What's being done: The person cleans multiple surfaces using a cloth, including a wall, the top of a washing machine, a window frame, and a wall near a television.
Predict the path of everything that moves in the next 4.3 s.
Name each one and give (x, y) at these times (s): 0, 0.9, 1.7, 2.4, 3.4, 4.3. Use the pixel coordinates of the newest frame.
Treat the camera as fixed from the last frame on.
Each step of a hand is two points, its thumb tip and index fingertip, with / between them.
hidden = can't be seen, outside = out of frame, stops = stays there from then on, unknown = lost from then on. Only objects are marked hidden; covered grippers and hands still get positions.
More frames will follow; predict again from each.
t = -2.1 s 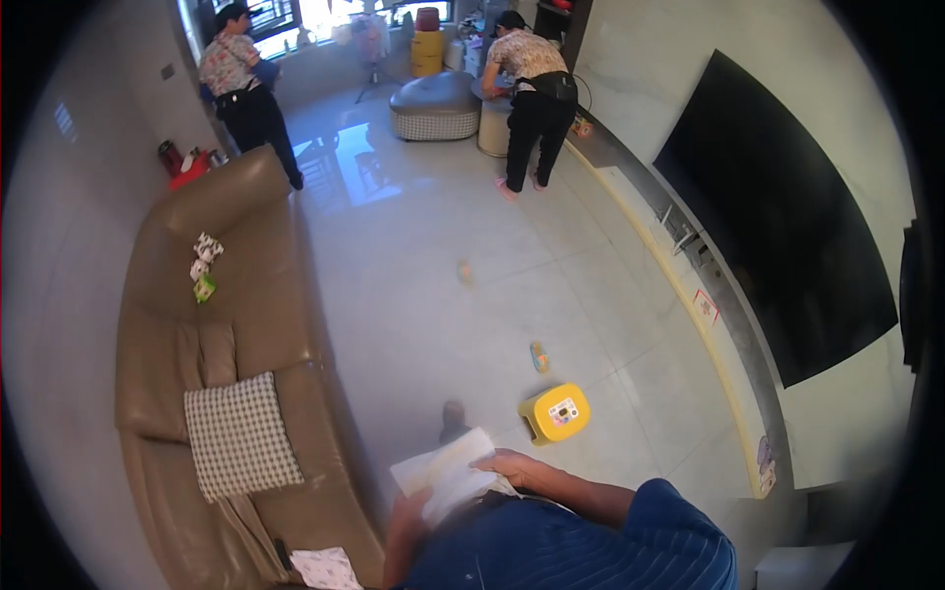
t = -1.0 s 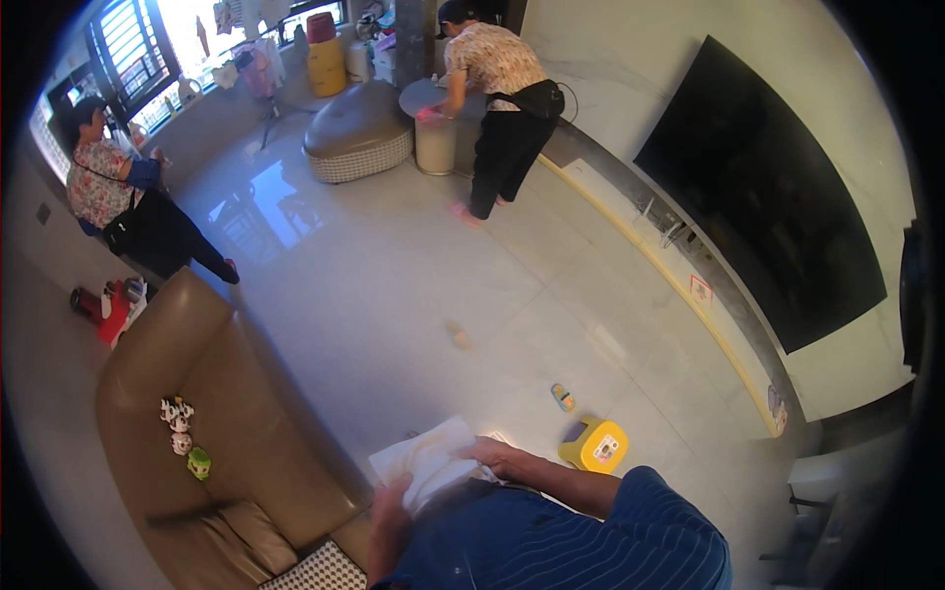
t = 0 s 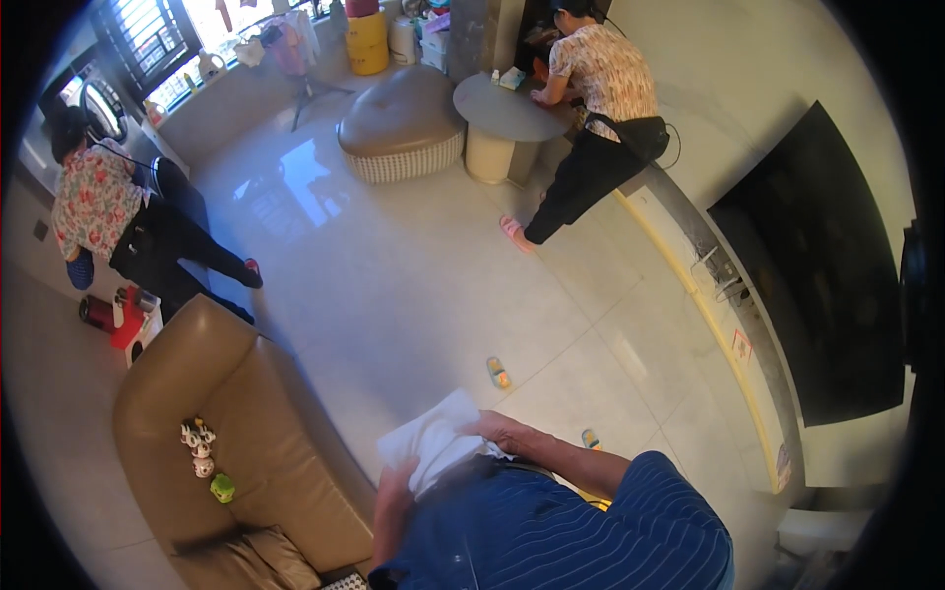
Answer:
white cloth: (434, 438) (382, 352) (334, 327) (338, 253) (288, 196) (283, 139)
left hand: (415, 464)/(414, 453) (362, 367)/(365, 354) (318, 348)/(321, 342) (315, 254)/(323, 257) (269, 197)/(276, 201) (266, 139)/(273, 144)
right hand: (456, 429)/(449, 426) (403, 346)/(399, 347) (345, 315)/(348, 322) (358, 251)/(358, 253) (303, 188)/(303, 199) (295, 133)/(297, 142)

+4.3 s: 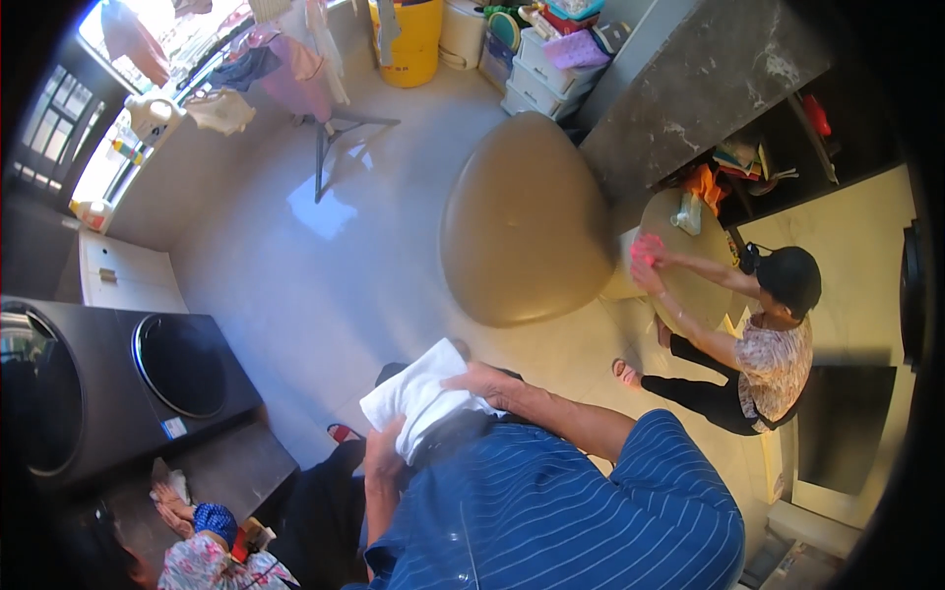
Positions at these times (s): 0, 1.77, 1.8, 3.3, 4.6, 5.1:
white cloth: (421, 395) (372, 186) (375, 184) (434, 109) (485, 153) (500, 102)
left hand: (402, 418)/(401, 401) (343, 180)/(355, 178) (345, 175)/(357, 173) (416, 95)/(430, 95) (486, 103)/(500, 111) (504, 60)/(514, 72)
right hand: (442, 384)/(437, 381) (391, 195)/(399, 210) (394, 195)/(404, 210) (425, 132)/(432, 129) (471, 199)/(475, 201) (496, 139)/(493, 142)

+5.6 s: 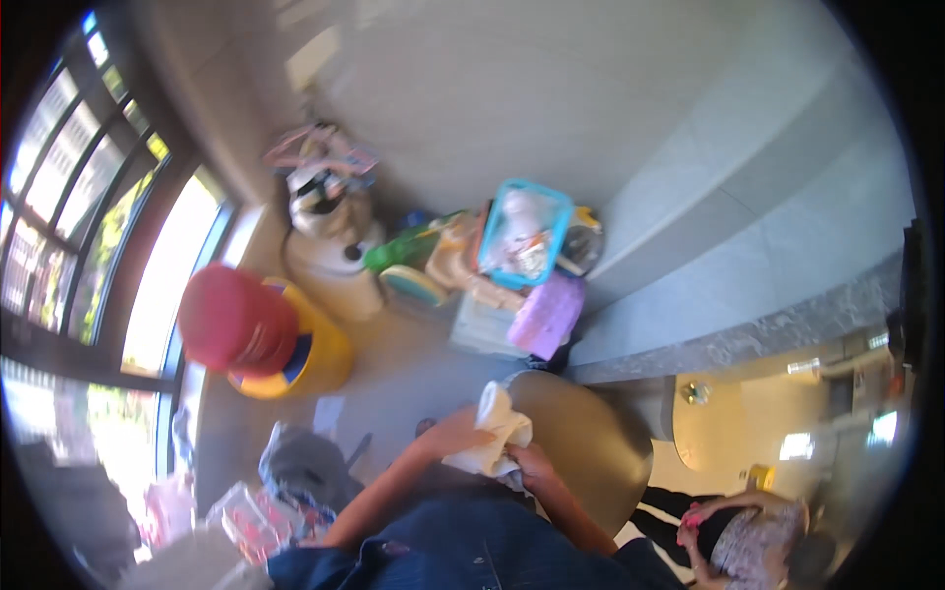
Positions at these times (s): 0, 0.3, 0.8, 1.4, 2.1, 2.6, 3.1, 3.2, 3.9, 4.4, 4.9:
white cloth: (493, 432) (489, 385) (516, 288) (512, 252) (500, 210) (549, 192) (660, 107) (660, 113) (447, 78) (654, 115) (469, 38)
left hand: (493, 442)/(499, 417) (488, 378)/(484, 371) (506, 284)/(509, 278) (500, 232)/(506, 229) (485, 186)/(484, 188) (550, 165)/(550, 168) (639, 90)/(643, 83) (635, 91)/(640, 84) (429, 80)/(417, 77) (617, 97)/(621, 90) (426, 46)/(415, 42)
right hand: (504, 449)/(500, 441) (495, 398)/(495, 389) (534, 309)/(540, 296) (522, 282)/(540, 276) (509, 243)/(557, 241) (560, 226)/(571, 207) (656, 135)/(675, 122) (654, 137)/(675, 124) (470, 96)/(469, 86) (652, 131)/(669, 123) (492, 50)/(494, 30)

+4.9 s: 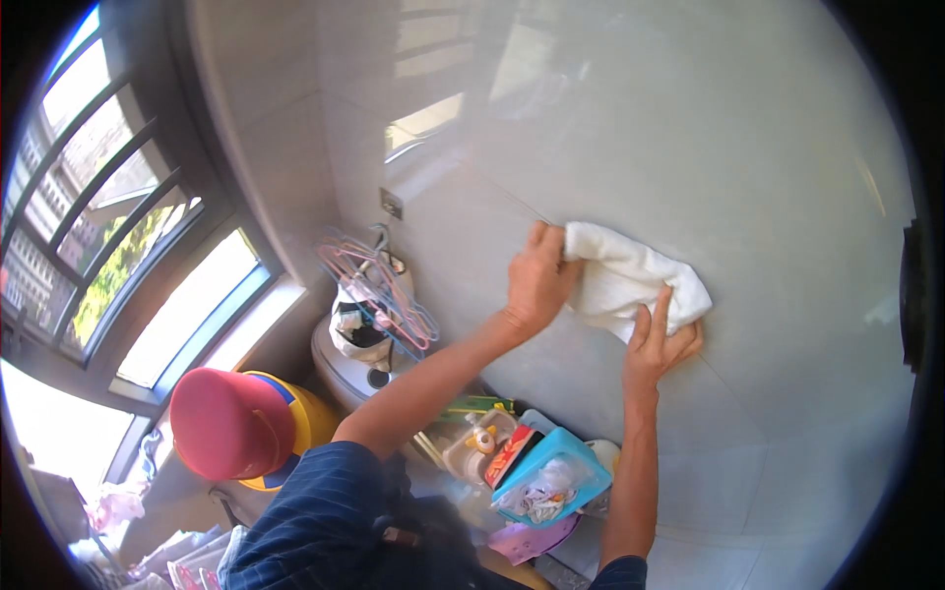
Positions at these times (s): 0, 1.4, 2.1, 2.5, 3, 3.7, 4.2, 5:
white cloth: (631, 280) (561, 163) (367, 133) (388, 46) (618, 193) (840, 244) (787, 414) (665, 294)
left hand: (576, 256)/(565, 245) (516, 147)/(501, 142) (355, 134)/(354, 144) (360, 47)/(351, 51) (573, 176)/(559, 145) (818, 180)/(825, 156) (801, 387)/(810, 389) (637, 255)/(641, 237)
right hand: (646, 305)/(666, 288) (596, 196)/(591, 159) (386, 149)/(384, 143) (418, 58)/(403, 37) (627, 228)/(631, 197) (841, 286)/(860, 256) (768, 423)/(790, 415) (665, 335)/(686, 315)

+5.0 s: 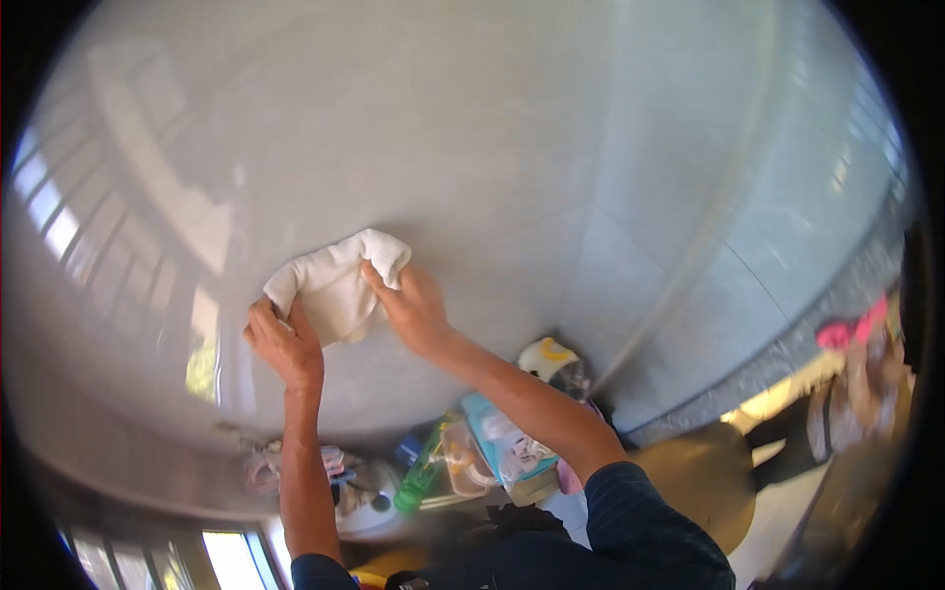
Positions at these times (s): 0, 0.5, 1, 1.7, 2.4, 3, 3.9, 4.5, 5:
white cloth: (337, 286) (256, 302) (107, 335) (123, 412) (249, 295) (547, 227) (339, 339) (214, 396) (171, 439)
left hand: (292, 301)/(273, 295) (220, 322)/(200, 319) (94, 356)/(87, 363) (148, 436)/(136, 432) (240, 334)/(219, 318) (516, 250)/(527, 219) (299, 365)/(306, 358) (208, 427)/(192, 411) (179, 450)/(160, 440)
right hand: (384, 294)/(367, 270) (297, 302)/(269, 284) (123, 315)/(102, 311) (130, 423)/(130, 416) (280, 298)/(276, 292) (555, 244)/(562, 218) (374, 349)/(370, 330) (244, 397)/(220, 392) (194, 442)/(193, 438)

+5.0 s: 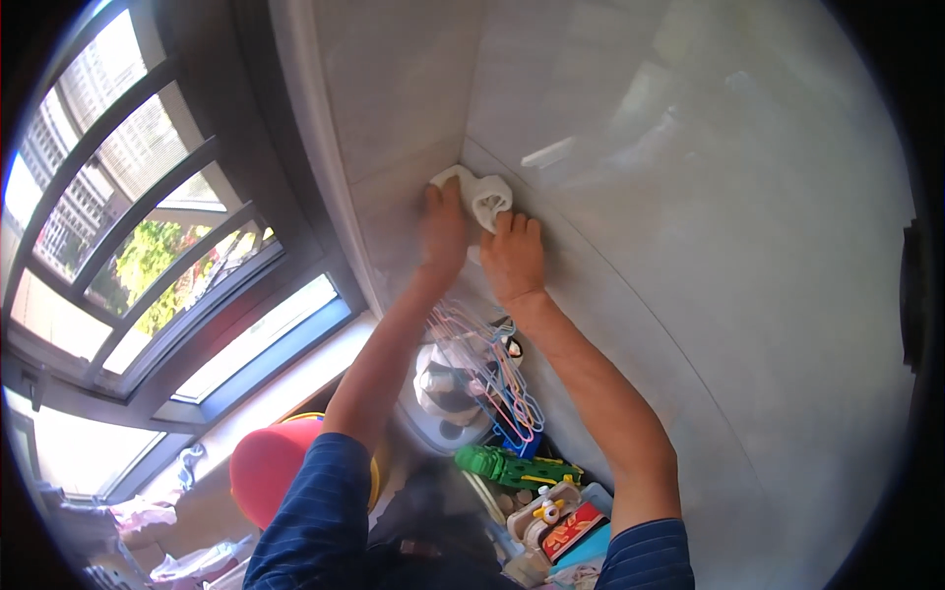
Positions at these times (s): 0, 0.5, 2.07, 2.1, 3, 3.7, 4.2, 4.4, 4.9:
white cloth: (472, 199) (596, 355) (734, 573) (745, 573) hidden hidden hidden hidden hidden
left hand: (457, 211)/(456, 177) (576, 347)/(574, 325) (724, 574)/(736, 554) (732, 578)/(746, 555) unknown
right hand: (493, 243)/(496, 238) (601, 402)/(607, 392) outside outside unknown

